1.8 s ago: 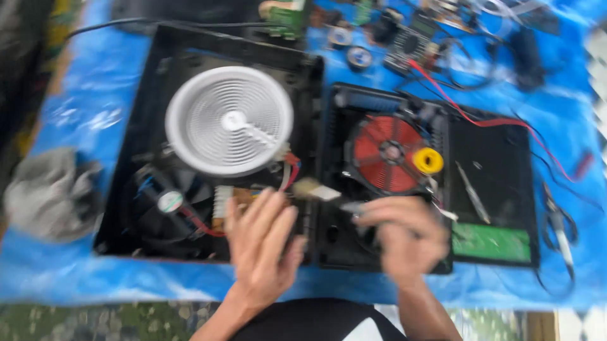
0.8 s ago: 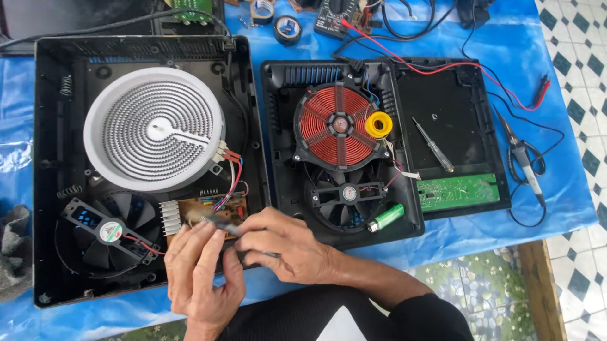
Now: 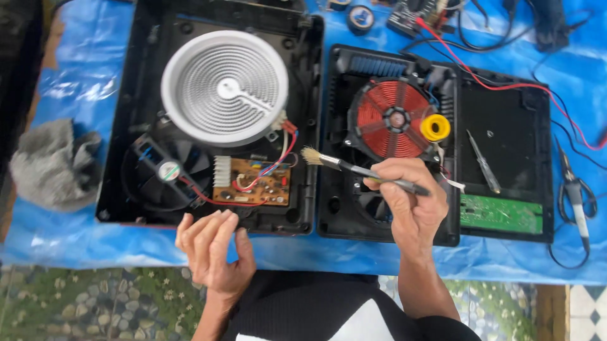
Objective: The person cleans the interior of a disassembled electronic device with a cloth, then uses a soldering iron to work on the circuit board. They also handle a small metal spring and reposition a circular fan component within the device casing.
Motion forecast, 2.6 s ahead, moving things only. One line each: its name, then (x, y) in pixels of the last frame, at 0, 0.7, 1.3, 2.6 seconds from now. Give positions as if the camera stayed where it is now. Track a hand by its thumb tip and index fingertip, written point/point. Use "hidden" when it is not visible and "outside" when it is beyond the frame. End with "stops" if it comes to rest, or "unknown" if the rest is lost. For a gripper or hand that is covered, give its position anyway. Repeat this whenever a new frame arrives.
paintbrush with dark handle: (362, 171) (293, 175) (269, 165) (345, 148)
left hand: (240, 231)/(236, 220) (241, 242)/(245, 233) stops
right hand: (386, 181)/(381, 174) (306, 180)/(300, 178) (261, 162)/(259, 160) (359, 148)/(358, 144)

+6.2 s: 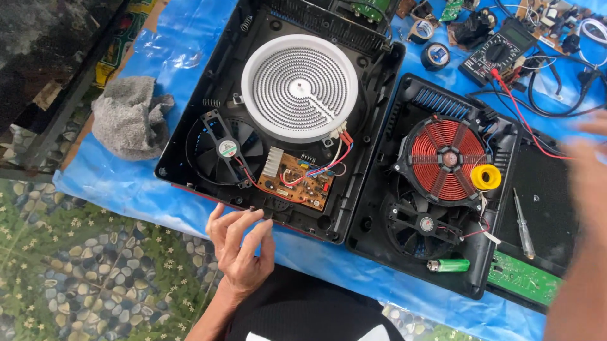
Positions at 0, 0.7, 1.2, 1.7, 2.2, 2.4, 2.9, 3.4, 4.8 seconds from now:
small metal spring: (247, 23) (247, 23) (255, 27) (267, 32) (281, 38) (273, 77) (237, 127) (188, 118) (175, 112)
small metal spring: (211, 102) (211, 102) (211, 102) (211, 102) (211, 102) (211, 102) (211, 102) (211, 102) (191, 99)
left hand: (264, 226)/(271, 224) (241, 235)/(251, 233) (212, 228)/(216, 226) (205, 224)/(207, 223) (219, 181)/(213, 170) (240, 155)/(232, 129) (224, 133)/(227, 113) (187, 125)/(188, 118) (178, 115)/(178, 109)
right hand: (568, 142)/(570, 128) (264, 15)/(262, 22) (251, 30)/(254, 24) (253, 21)/(260, 23) (291, 44)/(280, 26) (266, 85)/(267, 62) (243, 135)/(240, 113) (203, 127)/(185, 86) (191, 106)/(187, 97)

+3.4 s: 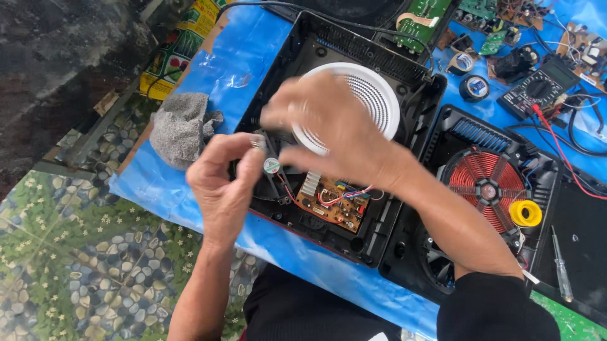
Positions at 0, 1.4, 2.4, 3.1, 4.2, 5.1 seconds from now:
round white heating element: (353, 106) (353, 106) (353, 106) (353, 106) (348, 112) (399, 93)
small metal spring: (257, 142) (242, 133) (251, 114) (218, 132) (225, 143) (240, 141)
small metal spring: (256, 120) (256, 123) (258, 119) (233, 139) (238, 151) (245, 146)
left hand: (255, 148)/(257, 142) (244, 137)/(243, 130) (250, 113)/(243, 110) (222, 138)/(219, 134) (228, 150)/(227, 145) (236, 141)/(235, 136)
right hand: (275, 153)/(266, 116) (257, 129)/(253, 121) (285, 79)/(277, 72) (380, 52)/(402, 60) (393, 99)/(399, 111) (442, 106)/(451, 123)

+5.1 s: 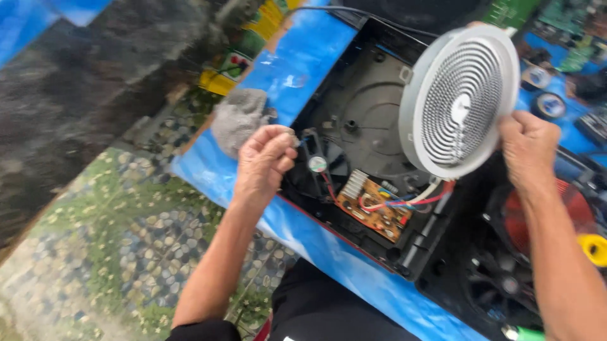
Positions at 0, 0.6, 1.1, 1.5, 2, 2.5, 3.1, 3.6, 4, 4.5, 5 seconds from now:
round white heating element: (460, 104) (507, 105) (508, 104) (506, 105) (503, 104) (504, 103) (510, 105) (523, 112) (520, 112) (515, 113) (516, 108)
small metal spring: (290, 138) (333, 108) hidden hidden hidden hidden hidden hidden hidden hidden (435, 85)
small metal spring: (296, 143) (336, 116) (339, 111) (337, 116) (334, 122) stops
left hand: (289, 138)/(288, 133) (331, 106)/(333, 101) (335, 116)/(342, 108) (333, 121)/(340, 113) (330, 123)/(333, 117) (321, 99)/(329, 86) (412, 69)/(404, 61) (432, 71)/(448, 75) (439, 75)/(451, 75) (433, 80)/(448, 85) (418, 73)/(433, 67)
right hand: (506, 122)/(515, 142) (518, 126)/(510, 142) (518, 125)/(505, 133) (517, 125)/(515, 146) (518, 126)/(515, 146) (518, 125)/(514, 145) (518, 127)/(514, 143) (526, 124)/(512, 145) (519, 128)/(508, 126) (516, 132)/(505, 138) (518, 127)/(520, 149)

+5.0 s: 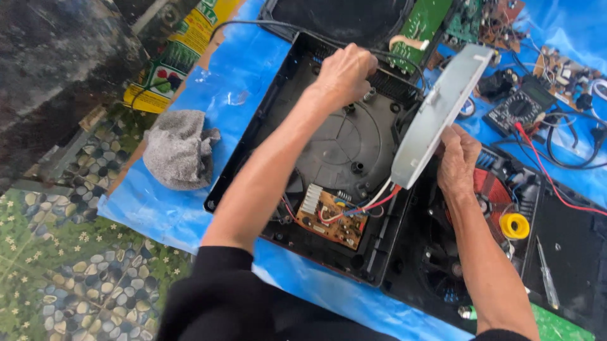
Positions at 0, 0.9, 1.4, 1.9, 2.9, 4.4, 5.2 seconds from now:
round white heating element: (442, 116) (433, 113) stops
small metal spring: (344, 195) hidden hidden (358, 181) (363, 189) stops
left hand: (353, 83)/(366, 77) (330, 198)/(342, 201) (328, 195)/(342, 200) (356, 183)/(361, 180) (356, 164)/(366, 154) (357, 184)/(372, 179) (314, 195)/(316, 181)
right hand: (443, 128)/(447, 147) (441, 130)/(432, 128) (440, 131)/(431, 129) (440, 131)/(431, 129) (440, 130)/(431, 129) (441, 130)/(443, 146) (444, 129)/(451, 151)

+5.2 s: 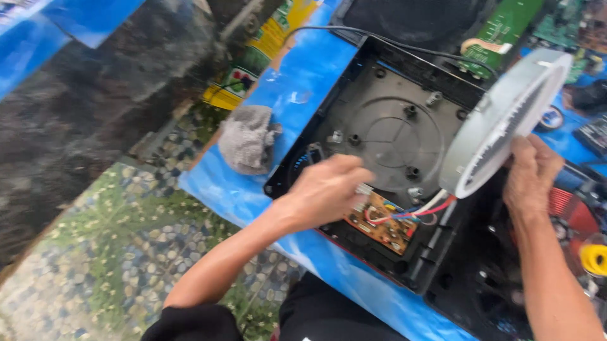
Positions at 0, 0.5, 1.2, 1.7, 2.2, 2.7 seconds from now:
round white heating element: (506, 124) (488, 112) (397, 123) (398, 126) stops
left hand: (363, 193)/(366, 179) (274, 171)/(275, 167) (262, 189)/(262, 184) (267, 191)/(268, 184) (269, 192)/(270, 185) (296, 170)/(295, 160)
right hand: (518, 140)/(525, 164) (516, 130)/(517, 151) (455, 118)/(473, 122) (456, 120)/(472, 126) (456, 121)/(472, 126) (442, 119)/(457, 128)

